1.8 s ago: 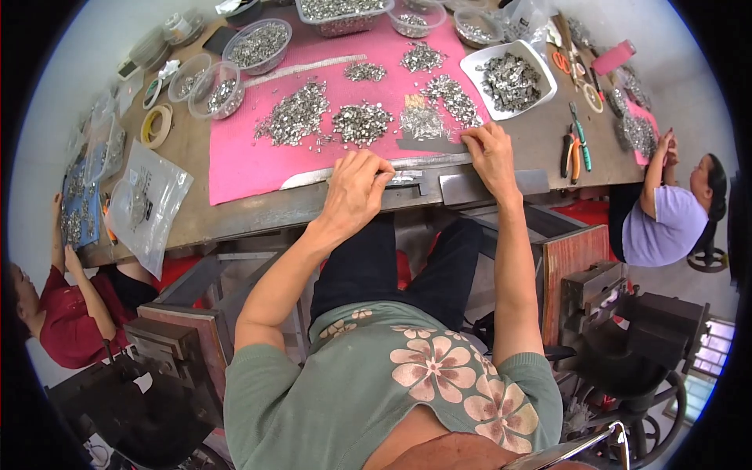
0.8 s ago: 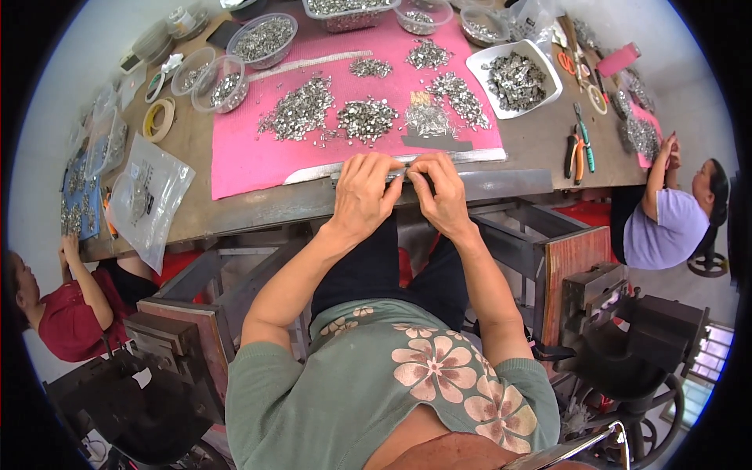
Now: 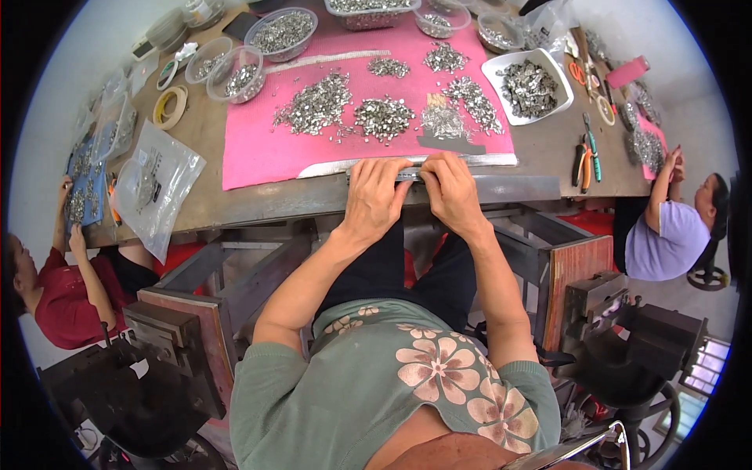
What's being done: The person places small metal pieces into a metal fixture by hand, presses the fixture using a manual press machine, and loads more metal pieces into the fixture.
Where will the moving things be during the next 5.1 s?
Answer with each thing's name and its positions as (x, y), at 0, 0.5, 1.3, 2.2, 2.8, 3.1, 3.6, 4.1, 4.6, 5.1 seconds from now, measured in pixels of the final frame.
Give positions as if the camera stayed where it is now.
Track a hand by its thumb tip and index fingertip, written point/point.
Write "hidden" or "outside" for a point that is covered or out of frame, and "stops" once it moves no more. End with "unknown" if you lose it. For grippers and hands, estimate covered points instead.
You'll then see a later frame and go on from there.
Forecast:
long dark metal fixture bar: (402, 175) (398, 175) (389, 175) (389, 175) (377, 179) (382, 175) (393, 175) stops
left hand: (406, 184)/(407, 163) (395, 177)/(395, 160) (344, 141)/(341, 137) (368, 177)/(367, 171) (369, 186)/(364, 165) (350, 155)/(346, 143) (343, 140)/(340, 133) (348, 153)/(347, 149) (376, 176)/(374, 169) (376, 179)/(378, 172)
right hand: (424, 175)/(426, 171) (426, 181)/(425, 173) (364, 131)/(366, 125) (395, 154)/(398, 150) (382, 176)/(382, 170) (381, 172)/(379, 165) (363, 138)/(367, 134) (379, 152)/(381, 148) (395, 161)/(398, 159) (395, 171)/(397, 166)

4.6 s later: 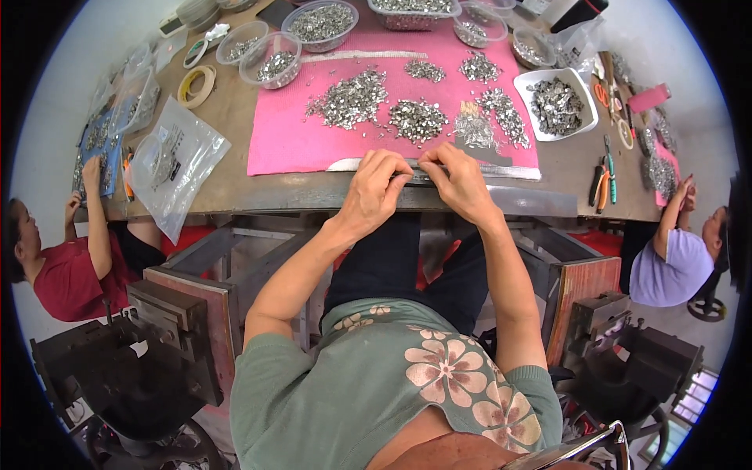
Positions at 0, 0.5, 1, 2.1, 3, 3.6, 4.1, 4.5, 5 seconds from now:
left hand: (404, 176)/(404, 169) (404, 180)/(407, 173) (380, 135)/(377, 131) (396, 161)/(395, 158) (415, 181)/(416, 172) (382, 131)/(376, 126) (377, 133)/(371, 130) (374, 138)/(371, 134) (373, 139)/(373, 136)
right hand: (424, 164)/(428, 161) (423, 174)/(426, 169) (419, 179)/(417, 173) (408, 131)/(408, 126) (437, 150)/(441, 147) (429, 176)/(434, 173) (423, 164)/(426, 160) (386, 131)/(394, 123) (441, 167)/(443, 165)

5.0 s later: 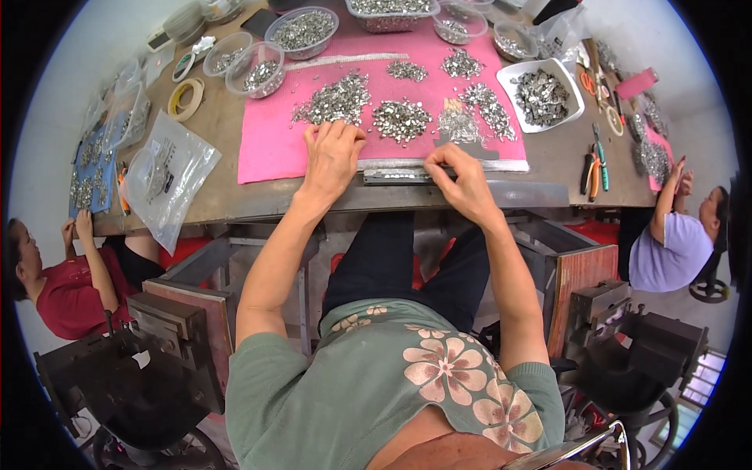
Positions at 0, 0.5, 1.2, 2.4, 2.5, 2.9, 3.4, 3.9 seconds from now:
long dark metal fixture bar: (409, 177) (416, 178) (425, 178) (416, 175) (417, 175) (417, 177) (429, 176) (432, 176)
left hand: (361, 141)/(361, 138) (406, 171)/(405, 167) (408, 182)/(414, 169) (380, 109)/(378, 106) (383, 141)/(380, 139) (388, 151)/(389, 147) (415, 176)/(417, 169) (417, 188)/(420, 173)
right hand: (429, 165)/(431, 162) (426, 176)/(428, 171) (455, 165)/(453, 161) stops

